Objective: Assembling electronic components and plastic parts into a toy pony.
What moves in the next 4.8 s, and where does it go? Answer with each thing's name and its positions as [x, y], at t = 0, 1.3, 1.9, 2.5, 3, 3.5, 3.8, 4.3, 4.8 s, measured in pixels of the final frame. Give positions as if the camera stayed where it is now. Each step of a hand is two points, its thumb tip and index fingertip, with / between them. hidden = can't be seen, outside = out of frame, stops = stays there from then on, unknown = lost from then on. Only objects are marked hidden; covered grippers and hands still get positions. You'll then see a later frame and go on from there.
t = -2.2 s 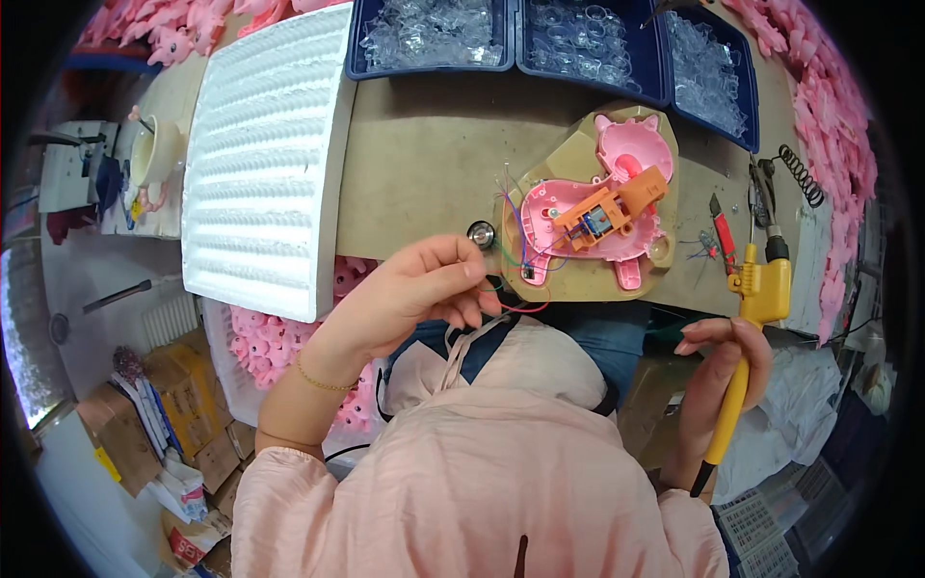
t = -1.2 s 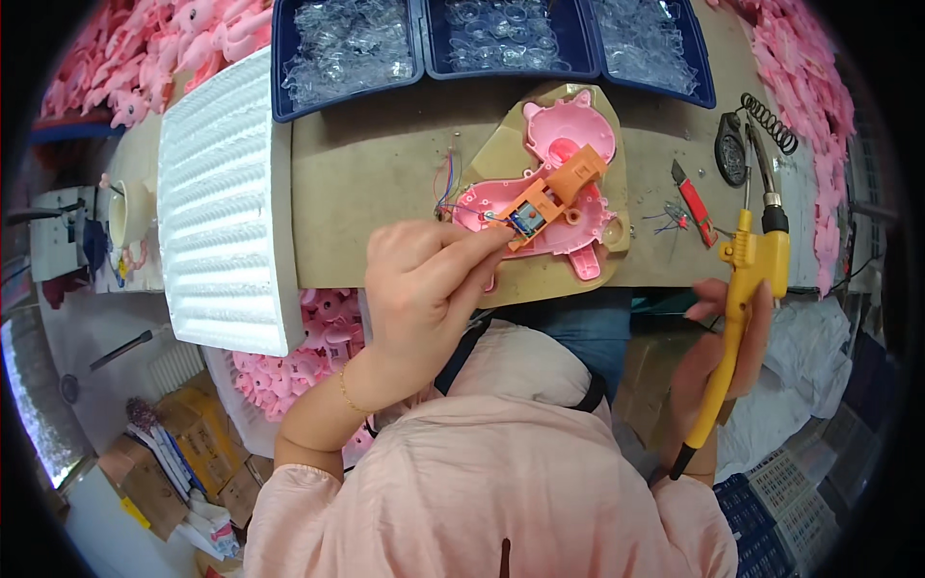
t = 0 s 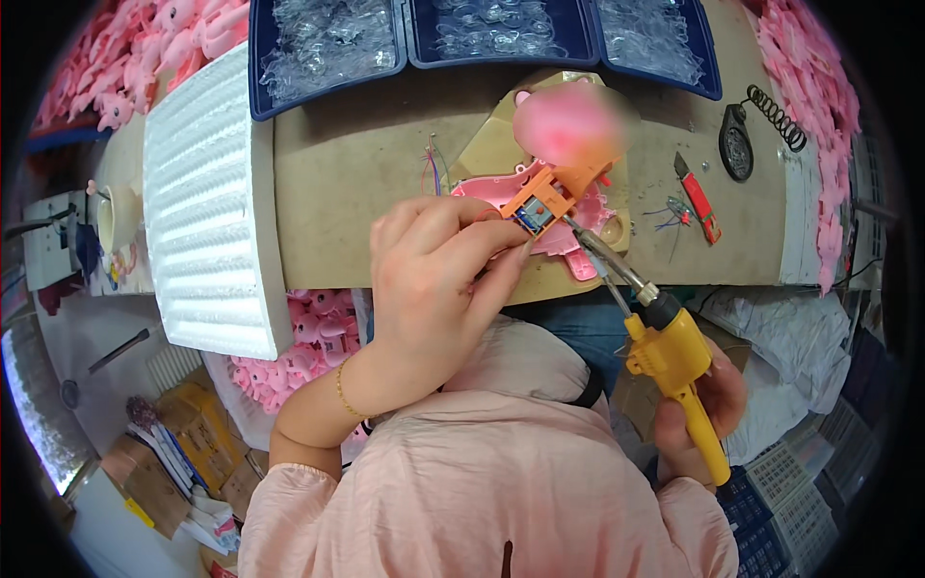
yellow soldering gun: [671, 354] [666, 354] [750, 297] [726, 307] [688, 336] [657, 344] [675, 335] [832, 275] [813, 184]
orange plastic gearbox module with wires: [552, 195] [557, 187] [616, 184] [536, 194] [537, 184] [534, 181] [542, 170] [515, 196] [540, 201]
left hand: [517, 252]/[513, 237] [510, 254]/[510, 238] [582, 206]/[598, 179] [525, 235]/[528, 224] [548, 229]/[542, 222] [546, 232]/[537, 227] [554, 223]/[545, 217] [509, 233]/[506, 222] [497, 333]/[511, 314]
right hand: [648, 425]/[718, 363] [643, 436]/[699, 375] [753, 342]/[775, 303] [712, 387]/[752, 325] [662, 398]/[725, 348] [644, 392]/[646, 324] [656, 387]/[668, 327] [831, 305]/[850, 281] [710, 221]/[706, 210]

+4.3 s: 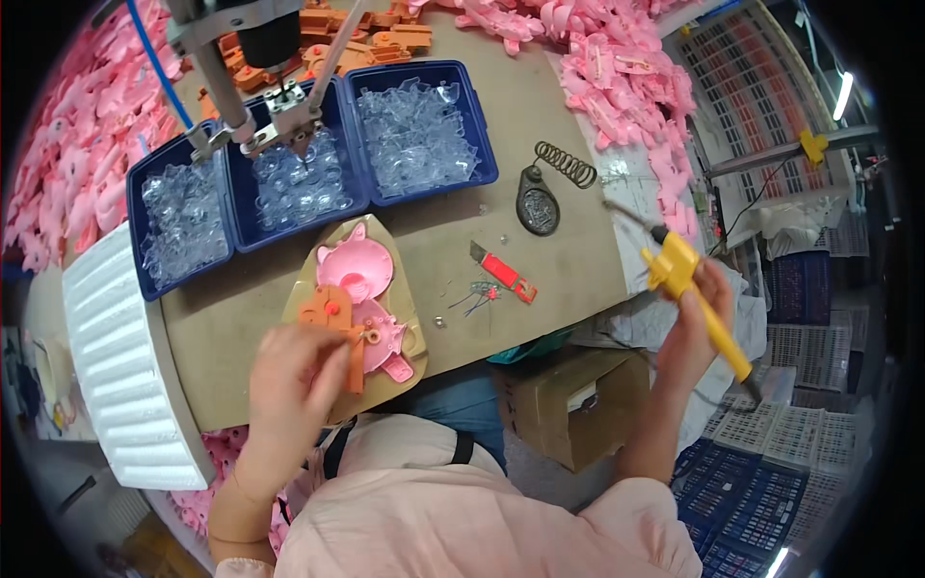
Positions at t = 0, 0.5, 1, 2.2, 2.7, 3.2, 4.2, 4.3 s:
yellow soldering gun: [675, 267] [622, 201] stops
orange plastic gearbox module with wires: [335, 327] [356, 324] [303, 252] [388, 284] [390, 283] [370, 341] [358, 392] [358, 392]
left hand: [342, 354]/[339, 346] [356, 430]/[357, 416] [214, 297]/[209, 275] [304, 385]/[294, 362] [325, 414]/[329, 370] [319, 329]/[305, 310] [309, 296]/[310, 279] [328, 314]/[321, 287]
right hand: [686, 292]/[704, 258] [524, 281]/[520, 272] [360, 232]/[360, 216] [340, 354]/[336, 347] [348, 354]/[337, 349] [397, 292]/[399, 274] [418, 360]/[406, 351] [418, 354]/[405, 345]

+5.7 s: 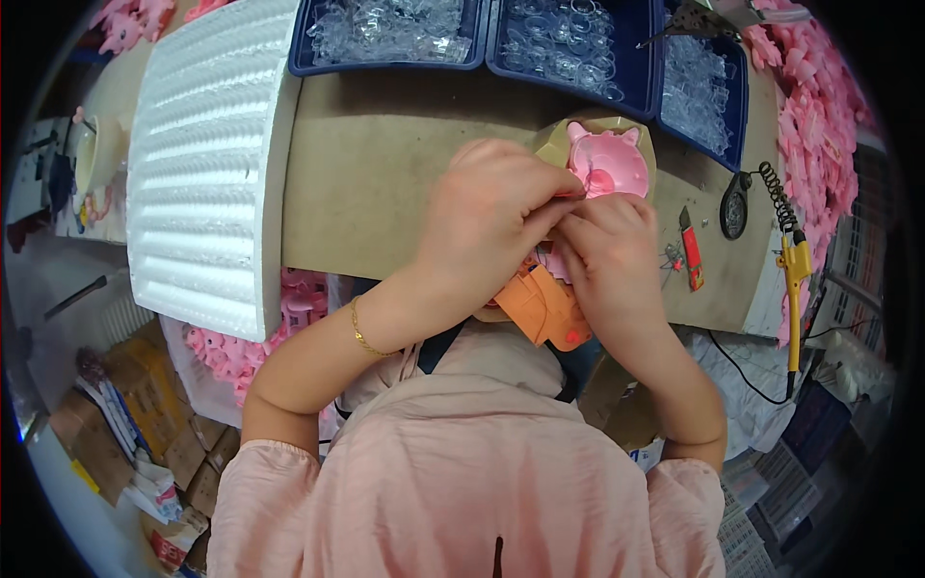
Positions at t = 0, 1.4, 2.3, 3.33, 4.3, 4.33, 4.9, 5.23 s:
orange plastic gearbox module with wires: [543, 305] [572, 246] [551, 252] [573, 245] stops
small round black speaker: [483, 157] [483, 157] [483, 157] [604, 177] [591, 186] [589, 184] [602, 185] [602, 185]
left hand: [565, 206]/[559, 185] [513, 286]/[543, 237] [521, 218]/[520, 191] [545, 232]/[546, 213] [550, 227]/[541, 207] [551, 228]/[542, 208] [528, 269]/[545, 244] [530, 279]/[549, 245]
right hand: [562, 236]/[557, 223] [606, 286]/[628, 222] [597, 235]/[577, 186] [603, 196]/[608, 164] [599, 196]/[606, 181] [596, 196]/[603, 181] [587, 293]/[596, 270] [660, 278]/[645, 263]

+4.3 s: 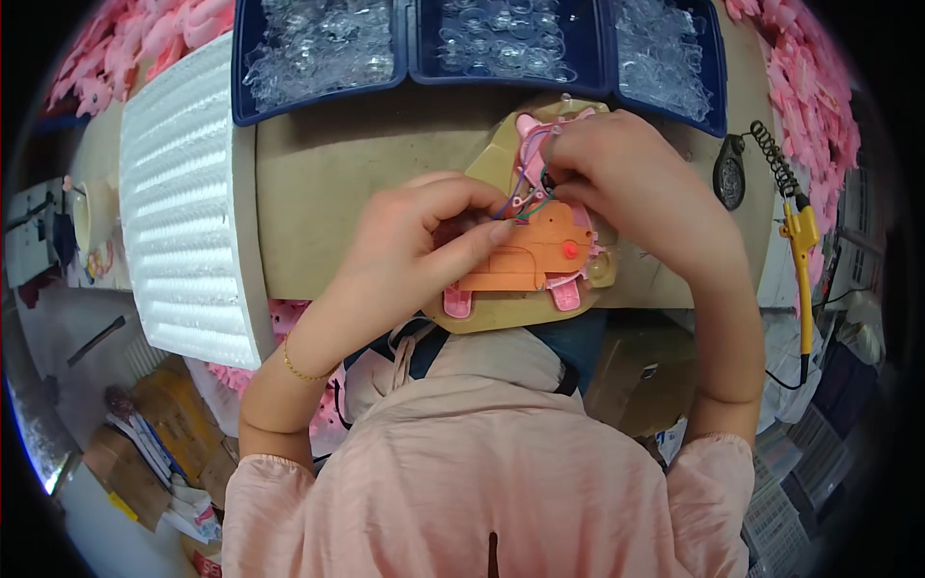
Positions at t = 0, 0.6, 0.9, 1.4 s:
left hand: [506, 235]/[498, 214] [491, 279]/[504, 252] [499, 287]/[511, 251] [494, 287]/[506, 258]
right hand: [561, 190]/[566, 173] [560, 295]/[562, 272] [637, 272]/[620, 257] [615, 272]/[622, 260]

